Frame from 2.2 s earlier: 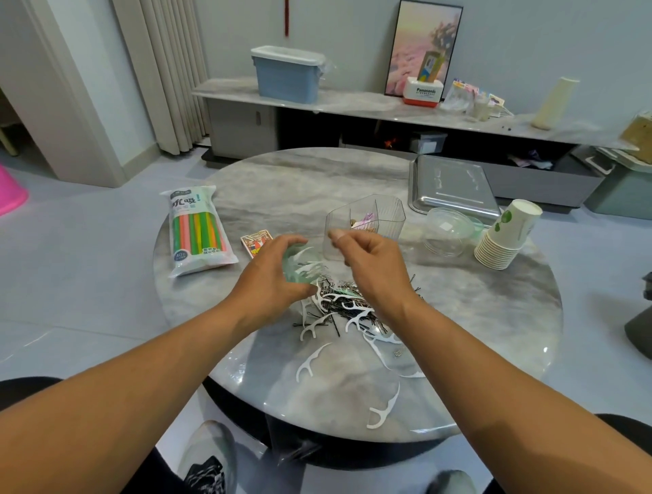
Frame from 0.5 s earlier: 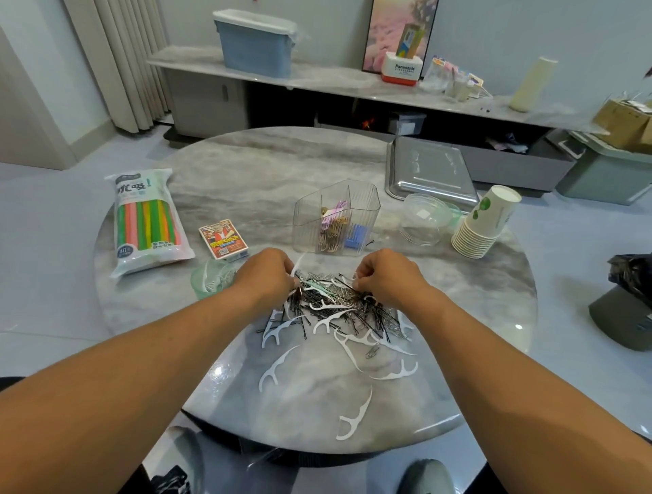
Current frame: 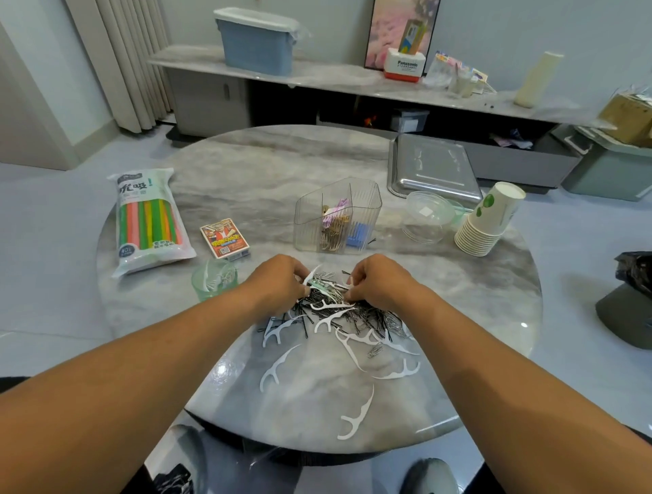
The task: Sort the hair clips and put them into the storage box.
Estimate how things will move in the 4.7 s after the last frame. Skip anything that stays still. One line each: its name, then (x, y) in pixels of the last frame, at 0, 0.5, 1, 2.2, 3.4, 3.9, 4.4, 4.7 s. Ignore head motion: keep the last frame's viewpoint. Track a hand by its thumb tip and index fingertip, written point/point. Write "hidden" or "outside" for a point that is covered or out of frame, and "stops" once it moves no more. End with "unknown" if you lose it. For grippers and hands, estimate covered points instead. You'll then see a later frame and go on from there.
bunch of white floss picks: (311, 275) (320, 275) (315, 249) (306, 243) (310, 252) (298, 253) (297, 262) (302, 269)
left hand: (308, 288)/(312, 282) (312, 282)/(308, 284) (313, 264)/(316, 265) (293, 250)/(297, 246) (304, 250)/(314, 247) (300, 249)/(304, 249) (290, 239)/(307, 256) (302, 233)/(323, 257)
right hand: (342, 297)/(351, 289) (360, 266)/(367, 269) (351, 257)/(355, 258) (362, 279)/(362, 277) (334, 231)/(327, 222) (321, 296)/(332, 288) (348, 256)/(351, 260) (310, 264)/(313, 262)

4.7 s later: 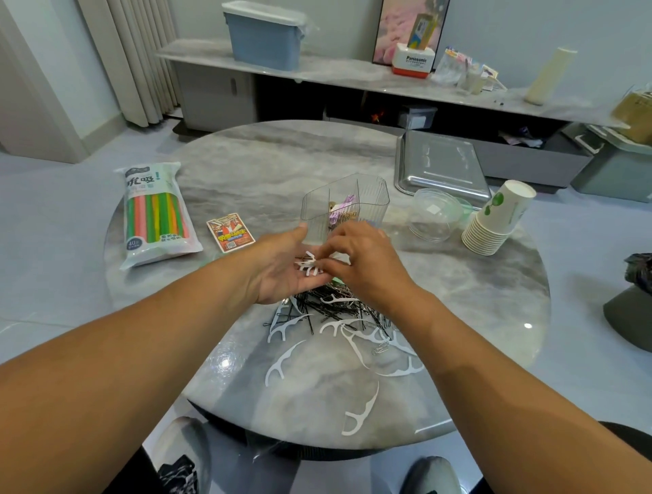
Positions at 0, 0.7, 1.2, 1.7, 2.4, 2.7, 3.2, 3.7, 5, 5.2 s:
bunch of white floss picks: (309, 265) (300, 262) (306, 251) (322, 264) (315, 278) (313, 280) (321, 285) (330, 283) (257, 238) (240, 241)
left hand: (309, 228)/(330, 253) (301, 245)/(307, 256) (309, 250)/(311, 248) (323, 274)/(328, 262) (317, 279)/(325, 274) (314, 273)/(322, 273) (320, 259)/(329, 280) (338, 266)/(345, 278) (236, 231)/(224, 216) (245, 290)/(213, 230)
right hand: (316, 260)/(320, 258) (341, 288)/(346, 286) (373, 288)/(381, 283) (350, 346)/(361, 317) (363, 322)/(359, 300) (384, 302)/(379, 297) (381, 286)/(372, 286) (358, 278)/(352, 275) (271, 239)/(275, 237) (255, 239)/(258, 237)

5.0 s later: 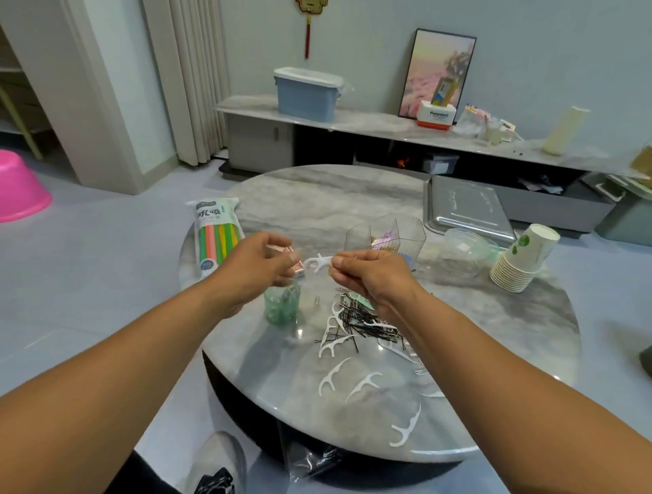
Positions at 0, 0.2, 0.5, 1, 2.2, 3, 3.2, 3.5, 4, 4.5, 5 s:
small translucent green cup: (282, 304) (283, 299) (288, 290) (298, 289) (276, 304) stops
pile of black hairpins and clips: (361, 318) (361, 318) (361, 318) (361, 318) (391, 311) (409, 309) (418, 313) (412, 320) (409, 309) (408, 304) (420, 326)
bunch of white floss picks: (319, 263) (305, 265) (292, 279) (302, 284) hidden hidden hidden hidden hidden hidden hidden
left hand: (304, 256)/(290, 244) (306, 307)/(277, 256) (296, 312)/(287, 272) (315, 309)/(308, 265) (388, 343)/(376, 309) (396, 295)/(390, 280) (397, 308)/(400, 295) (396, 287)/(393, 272) (389, 278)/(385, 263) (395, 271)/(392, 254) (396, 307)/(403, 290)
right hand: (331, 265)/(334, 262) (317, 264)/(320, 262) (304, 273)/(308, 270) (299, 287)/(302, 281) (400, 312)/(405, 301) (415, 282)/(402, 269) (426, 313)/(409, 294) (417, 308)/(415, 283) (411, 272)/(410, 254) (413, 285)/(408, 266) (400, 315)/(393, 293)

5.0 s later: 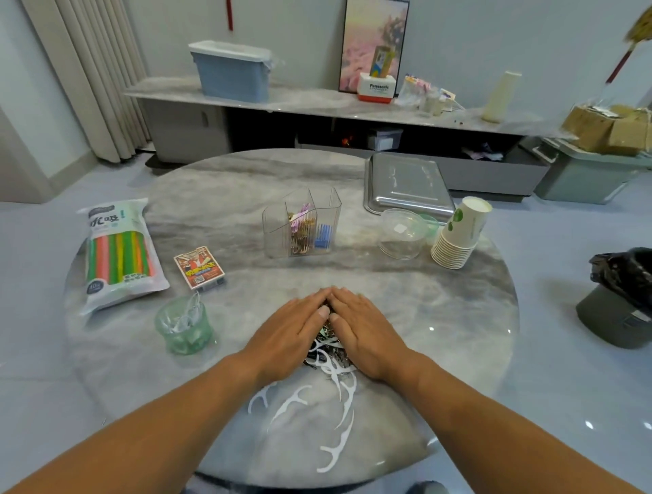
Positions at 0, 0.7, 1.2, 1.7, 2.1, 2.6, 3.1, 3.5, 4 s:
pile of black hairpins and clips: (326, 344) (291, 390) (300, 393) stops
bunch of white floss picks: hidden hidden (304, 392) (317, 376) (286, 363) (288, 359) (296, 343) (310, 371) (309, 364)
left hand: (325, 309)/(334, 287) (299, 407)/(270, 330) (280, 395)/(266, 390) (299, 387)/(296, 378) (290, 346)/(288, 351) (289, 351)/(292, 348) (283, 305)/(302, 336) (322, 324)/(336, 363) (317, 349)/(336, 349)
right hand: (333, 315)/(327, 290) (312, 426)/(322, 318) (321, 399)/(330, 361) (311, 389)/(316, 358) (330, 388)/(343, 366) (343, 346)/(349, 352) (356, 341)/(358, 339) (335, 359)/(332, 353) (319, 339)/(316, 329)

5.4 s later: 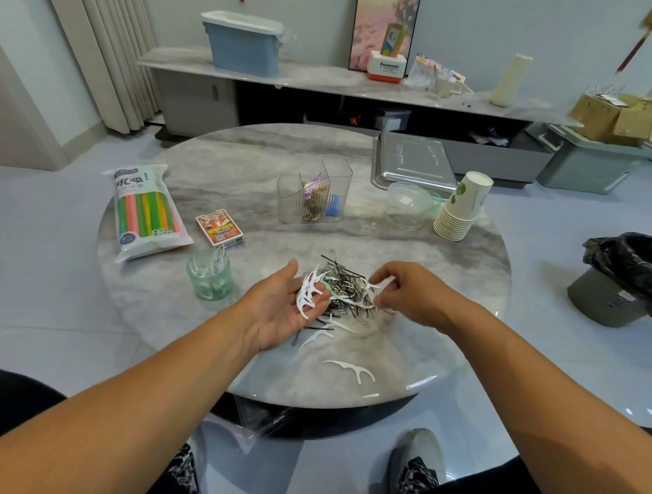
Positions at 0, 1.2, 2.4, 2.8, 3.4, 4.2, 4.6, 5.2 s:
small translucent green cup: (210, 275) (210, 275) (210, 275) (210, 275) (227, 277) (283, 276) (261, 266) (243, 272)
bunch of white floss picks: (309, 290) (325, 286) (326, 284) (328, 261) (309, 255) (294, 273) (272, 262) (259, 264)
left hand: (300, 262)/(324, 281) (323, 293)/(337, 284) (335, 304)/(349, 284) (314, 267)/(304, 222) (248, 292)/(222, 258) (301, 299)/(289, 257) (286, 283)/(260, 240) (297, 275)/(299, 253)
right hand: (375, 299)/(371, 285) (334, 290)/(336, 294) (340, 279)/(342, 279) (342, 258)/(344, 258) (324, 254)/(327, 253) (293, 267)/(298, 264) (326, 238)/(322, 236) (352, 310)/(358, 304)

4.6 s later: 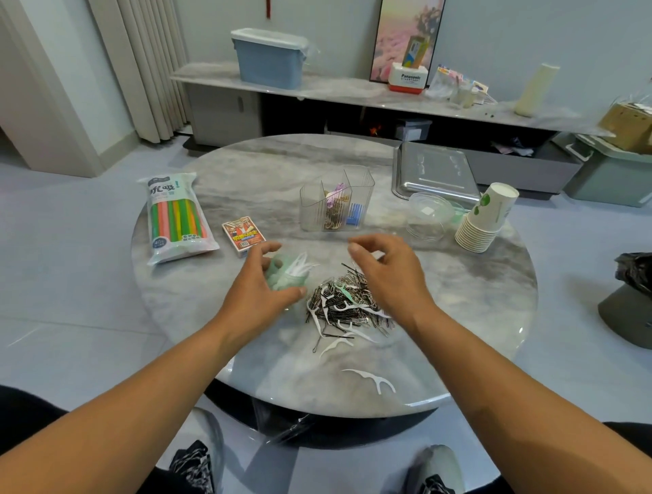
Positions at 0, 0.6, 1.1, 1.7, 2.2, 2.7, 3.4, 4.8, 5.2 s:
small translucent green cup: (286, 273) (270, 276) stops
bunch of white floss picks: (295, 269) (282, 270) (272, 271) stops
bunch of white floss picks: hidden hidden hidden (325, 306) (333, 286) (362, 289) (347, 293) (327, 293) (329, 296)
left hand: (308, 290)/(284, 247) (320, 282)/(322, 261) (327, 312)/(320, 290) (318, 316)/(306, 320) (337, 282)/(340, 289) (364, 303)/(380, 290) (356, 296)/(362, 285) (302, 249)/(345, 277) (307, 252)/(348, 288)
right hand: (349, 246)/(345, 245) (372, 319)/(378, 313) (399, 295)/(400, 285) (374, 293)/(386, 296) (385, 276)/(393, 274) (361, 283)/(366, 282) (362, 277)/(368, 273) (364, 330)/(368, 326) (364, 280)/(360, 272)

